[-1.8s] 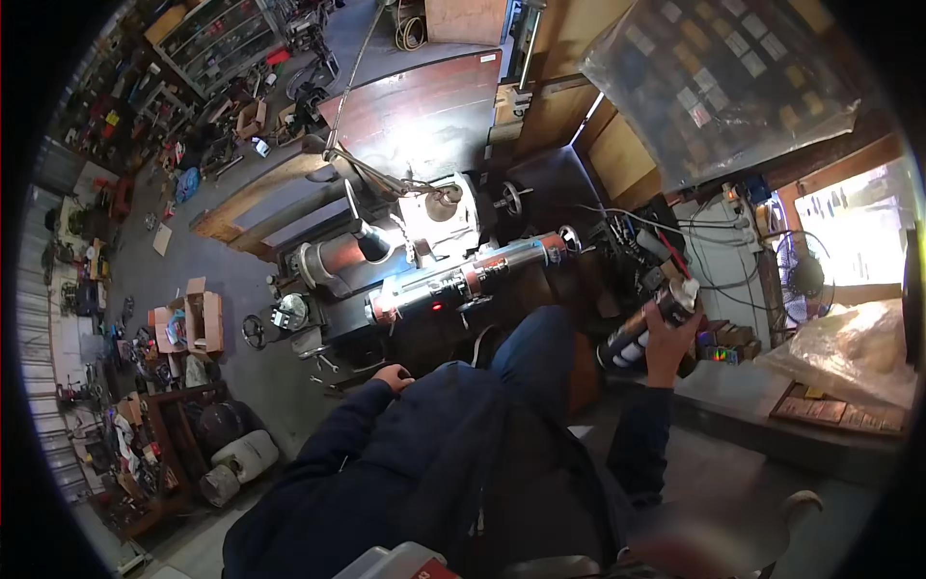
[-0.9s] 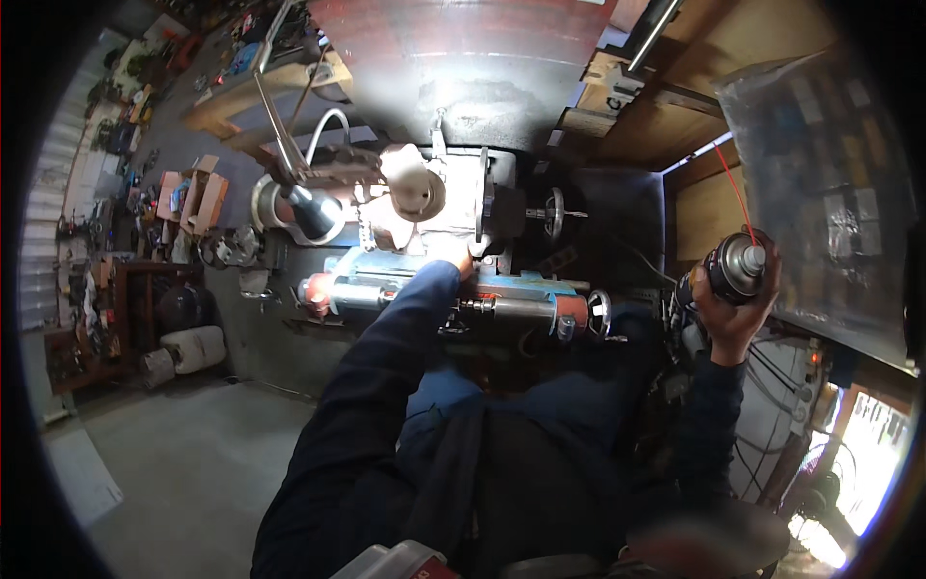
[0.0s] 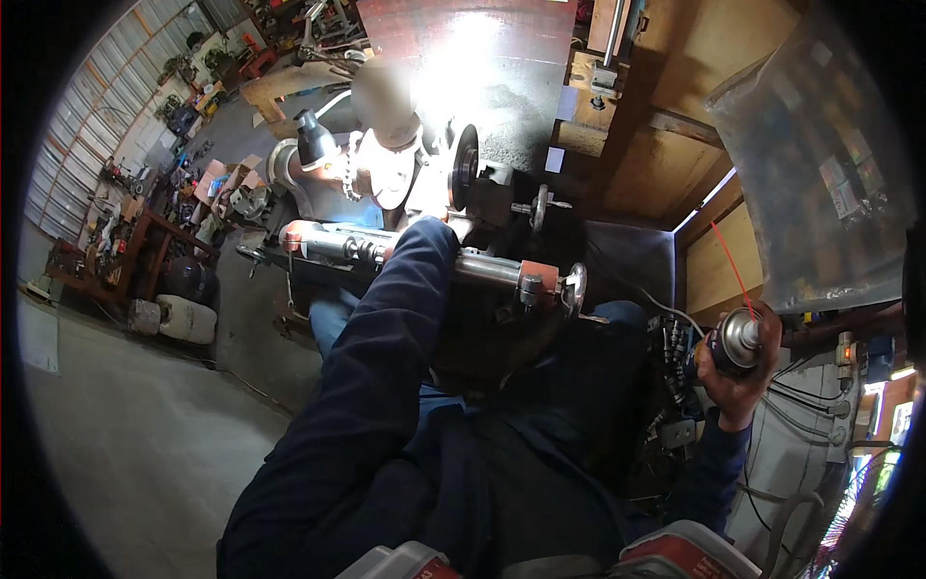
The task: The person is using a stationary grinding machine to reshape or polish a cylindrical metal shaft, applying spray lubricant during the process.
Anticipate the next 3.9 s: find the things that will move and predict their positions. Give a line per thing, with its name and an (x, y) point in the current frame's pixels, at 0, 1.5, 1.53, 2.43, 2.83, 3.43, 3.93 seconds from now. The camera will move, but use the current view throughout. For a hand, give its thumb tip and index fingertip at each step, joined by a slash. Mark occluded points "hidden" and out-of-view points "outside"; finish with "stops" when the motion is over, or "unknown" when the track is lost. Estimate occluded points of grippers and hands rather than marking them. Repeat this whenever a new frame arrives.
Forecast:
aerosol lubricant can with red straw: (732, 345) (536, 214) stops
left hand: (477, 228)/(475, 217) (435, 206)/(437, 197) (435, 206)/(437, 197) (434, 206)/(438, 199) (437, 211)/(442, 202) stops
right hand: (712, 349)/(769, 319) (488, 244)/(453, 236) (487, 245)/(451, 237) (484, 244)/(450, 244) (481, 242)/(451, 239) (479, 242)/(446, 238) (464, 240)/(443, 237)

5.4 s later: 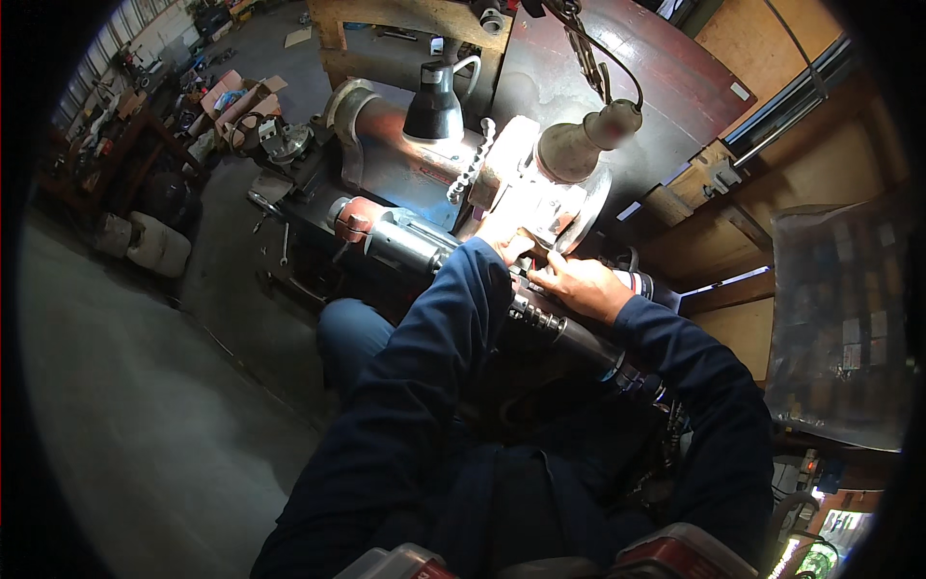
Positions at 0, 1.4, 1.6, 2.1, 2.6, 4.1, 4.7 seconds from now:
right hand: (556, 282)/(537, 271) (555, 282)/(532, 269) (556, 288)/(534, 267) (542, 291)/(525, 256) stops

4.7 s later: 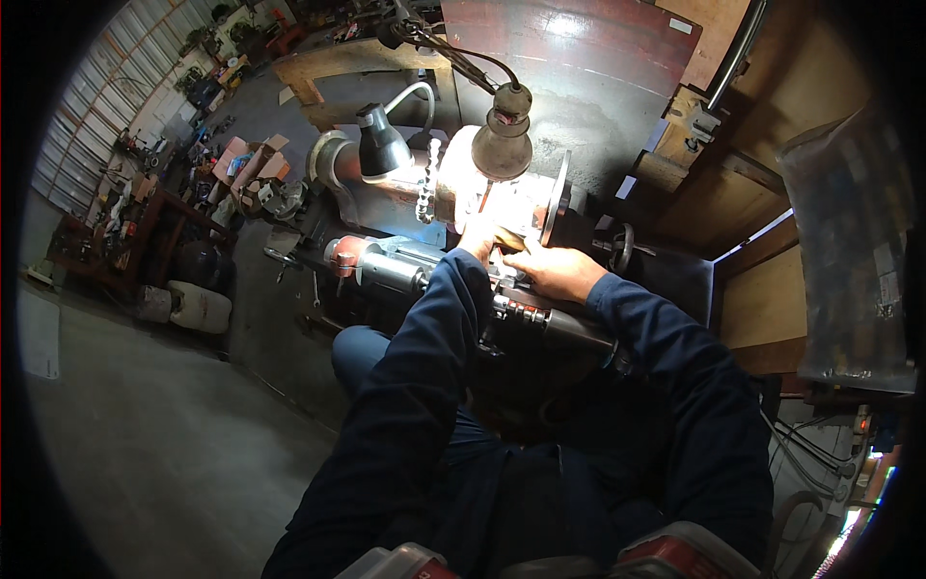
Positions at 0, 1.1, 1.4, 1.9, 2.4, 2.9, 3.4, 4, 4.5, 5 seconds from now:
aerosol lubricant can with red straw: hidden hidden (750, 346) (779, 533) (717, 454) (261, 406) (372, 324) (373, 311) stops
left hand: (513, 226)/(513, 210) (464, 218)/(465, 212) (449, 199)/(457, 208) (459, 213)/(461, 218) (602, 463)/(625, 391) (302, 386)/(285, 386) (399, 321)/(381, 324) (381, 298)/(389, 293) (385, 369)/(380, 359) (508, 364)/(488, 353)
right hand: (534, 275)/(509, 260) (556, 283)/(519, 260) (673, 351)/(720, 282) (760, 527)/(792, 532) (748, 449)/(802, 400) (500, 441)/(485, 401) (648, 451)/(657, 429) (702, 401)/(721, 379) (699, 264)/(699, 248) (687, 390)/(693, 379)

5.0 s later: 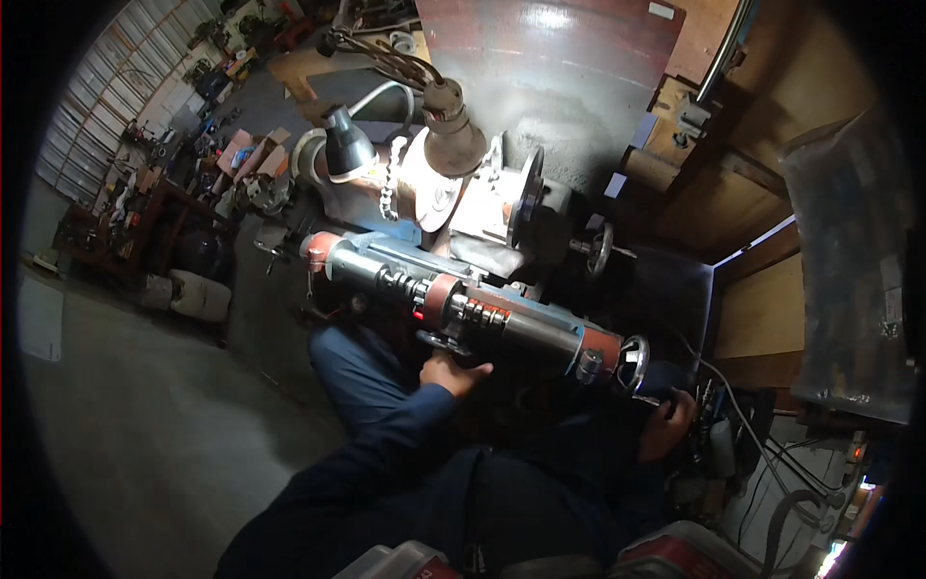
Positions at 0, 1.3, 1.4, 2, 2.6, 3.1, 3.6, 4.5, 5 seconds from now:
spoked metal handwheel with crank handle: (599, 250) (599, 250) (599, 250) (599, 250) (599, 250) (599, 250) (599, 250) (594, 269) (595, 272)
left hand: (479, 363)/(461, 351) (361, 341)/(345, 334) (341, 342)/(314, 330) (348, 336)/(319, 327) (345, 338)/(316, 329) (344, 334)/(315, 326) (345, 336)/(317, 329) (460, 362)/(421, 327) (455, 359)/(429, 327)
right hand: (667, 401)/(674, 391) (443, 364)/(445, 371) (442, 364)/(443, 371) (434, 376)/(424, 372) (432, 374)/(428, 366) (442, 380)/(435, 377) (434, 377)/(432, 378) (615, 276)/(615, 284) (603, 299)/(601, 297)

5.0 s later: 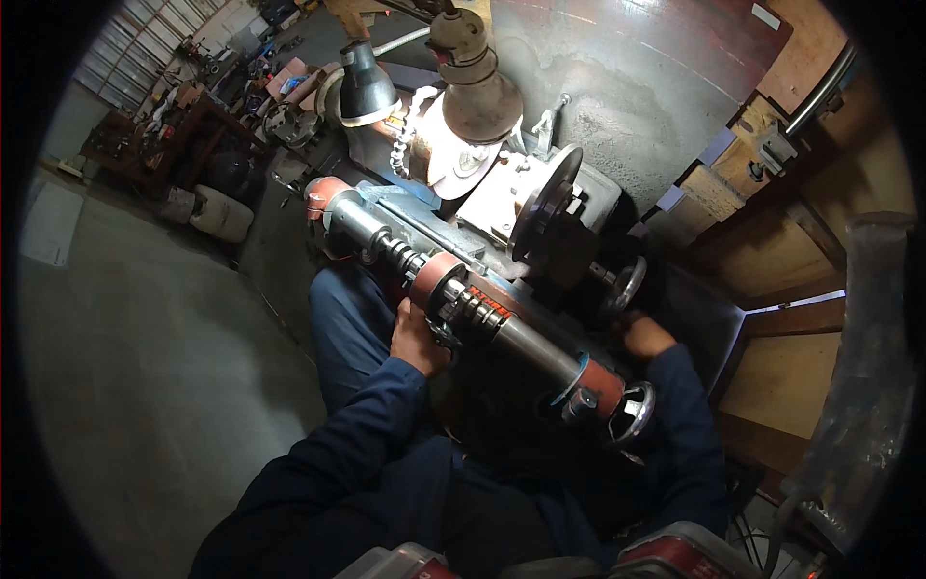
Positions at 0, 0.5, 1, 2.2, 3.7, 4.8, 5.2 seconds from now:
chrome cross-feed handwheel: (441, 333) (435, 336) (436, 347) (425, 344) (426, 335) stops
left hand: (447, 342)/(427, 301) (434, 337)/(457, 331) (440, 335)/(429, 320) (421, 325)/(414, 309) (461, 310)/(469, 293) (438, 328)/(463, 303) (442, 334)/(471, 304)
right hand: (624, 320)/(622, 317) (641, 304)/(639, 293) (632, 302)/(634, 303) (659, 285)/(655, 289) (628, 326)/(630, 324) (647, 294)/(649, 291) (649, 289)/(644, 286)

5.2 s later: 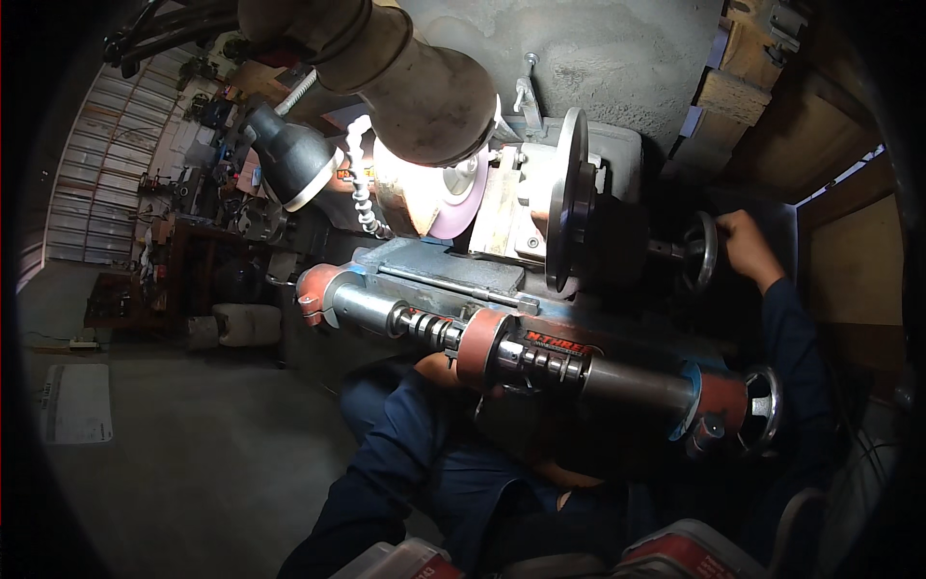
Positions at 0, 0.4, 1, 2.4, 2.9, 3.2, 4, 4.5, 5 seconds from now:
left hand: (513, 385)/(532, 339) (505, 394)/(524, 345) (511, 391)/(528, 346) (516, 394)/(527, 360) (505, 388)/(516, 362) stops
right hand: (714, 236)/(708, 234) (709, 247)/(703, 241) (720, 233)/(710, 227) (703, 268)/(697, 262) (713, 308)/(710, 297) (722, 228)/(713, 226) (723, 258)/(719, 259) (713, 235)/(707, 234) (715, 234)/(711, 223)

